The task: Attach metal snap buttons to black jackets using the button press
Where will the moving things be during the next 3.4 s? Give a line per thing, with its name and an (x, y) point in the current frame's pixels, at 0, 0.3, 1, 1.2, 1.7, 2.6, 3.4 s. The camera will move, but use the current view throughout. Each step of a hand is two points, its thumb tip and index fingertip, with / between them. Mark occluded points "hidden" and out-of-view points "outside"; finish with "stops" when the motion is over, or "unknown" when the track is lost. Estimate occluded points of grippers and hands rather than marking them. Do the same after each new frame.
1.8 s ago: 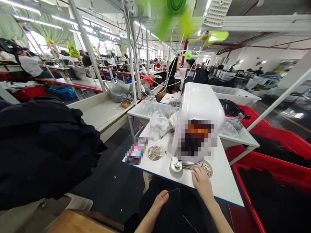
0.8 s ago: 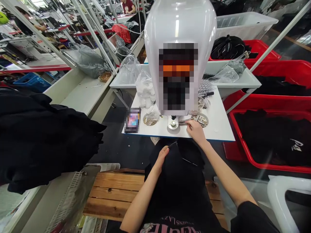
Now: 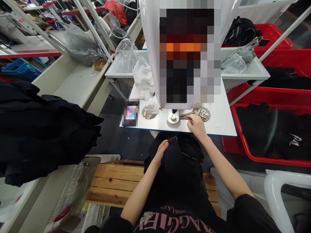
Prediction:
black jacket: (176, 159) (176, 158) (174, 159) (172, 160) (169, 161) (170, 158) (172, 158)
right hand: (191, 121)/(185, 117) (191, 120)/(185, 117) (191, 118)/(188, 116) (186, 117)/(188, 114) (175, 113)/(177, 111) (178, 112)/(179, 111) (171, 116)/(171, 113)

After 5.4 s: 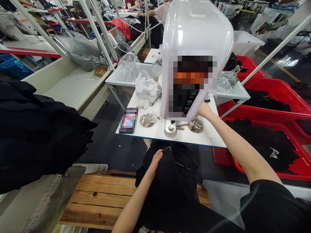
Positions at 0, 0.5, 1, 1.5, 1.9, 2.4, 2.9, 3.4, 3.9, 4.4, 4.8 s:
metal snap button: hidden (191, 123) (180, 148) (182, 150) (184, 154) (185, 163) (183, 162) (179, 146) (173, 125) stops
left hand: (163, 152)/(164, 152) (165, 155)/(164, 151) (180, 153)/(181, 145) (183, 155)/(182, 148) (184, 157)/(185, 150) (184, 165)/(190, 162) (184, 165)/(189, 164) (176, 151)/(181, 149) (154, 157)/(156, 157) (155, 162)/(157, 160) (155, 163)/(157, 161)
right hand: (194, 109)/(194, 110) (195, 124)/(193, 124) (186, 151)/(181, 148) (188, 152)/(184, 149) (191, 152)/(187, 147) (190, 161)/(185, 159) (188, 162)/(183, 161) (183, 145)/(181, 145) (173, 125)/(173, 126) stops

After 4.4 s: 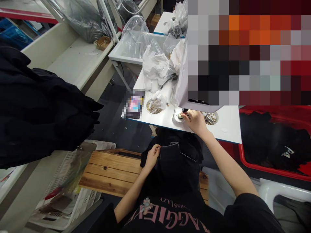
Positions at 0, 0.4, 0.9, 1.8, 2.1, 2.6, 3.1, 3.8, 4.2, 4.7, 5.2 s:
black jacket: (173, 159) (172, 158) (173, 159) (173, 159) (173, 157) (175, 164) (186, 170) (182, 149) (178, 143) (176, 137) (176, 138)
left hand: (160, 150)/(162, 148) (160, 150)/(162, 148) (159, 150)/(162, 148) (160, 150)/(162, 148) (160, 149)/(162, 148) (166, 153)/(166, 153) (164, 141)/(162, 141) (176, 124)/(173, 122) (177, 120)/(176, 122) (177, 113)/(177, 114) (177, 111)/(177, 113)
right hand: (183, 114)/(184, 117) (183, 115)/(183, 116) (183, 115)/(182, 116) (184, 115)/(183, 117) (184, 114)/(183, 116) (184, 141)/(178, 145) (196, 154)/(191, 153) (194, 126)/(192, 126) (189, 121)/(188, 122) (187, 114)/(188, 109) (187, 113)/(187, 109)

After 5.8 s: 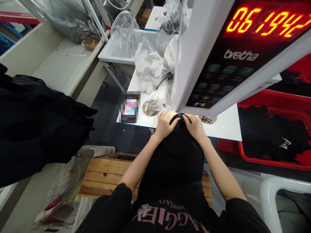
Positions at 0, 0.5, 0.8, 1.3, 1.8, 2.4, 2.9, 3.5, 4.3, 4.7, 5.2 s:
black jacket: (177, 149) (178, 150) (177, 152) (178, 153) (176, 153) (175, 154) (179, 171) (179, 172) (175, 175) (166, 164) (204, 203)
metal snap button: hidden hidden hidden hidden hidden (180, 117) (184, 158) (186, 159) hidden hidden hidden
left hand: (179, 118)/(179, 114) (180, 119)/(179, 114) (179, 119)/(179, 114) (181, 121)/(180, 116) (181, 121)/(180, 116) (181, 121)/(177, 116) (170, 151)/(172, 155) (170, 154)/(173, 158) (136, 195)/(147, 186) (131, 165)/(132, 161) unknown
right hand: (184, 116)/(180, 117) (184, 117)/(181, 113) (184, 116)/(181, 113) (184, 117)/(180, 115) (185, 116)/(182, 115) (186, 116)/(184, 116) (204, 155)/(200, 160) (203, 155)/(200, 161) (201, 169)/(200, 151) (189, 157)/(191, 153) (185, 201)/(180, 188)

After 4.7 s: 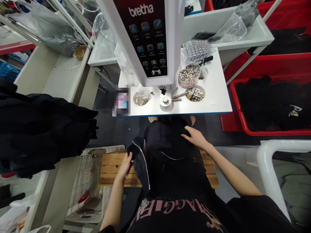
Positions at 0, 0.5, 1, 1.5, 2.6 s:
black jacket: (163, 146) (167, 149) (172, 143) (178, 144) (174, 144)
right hand: (182, 136)/(184, 132) (145, 145)/(148, 142) (195, 144)/(195, 137) (177, 160)/(181, 159) (178, 135)/(170, 133)

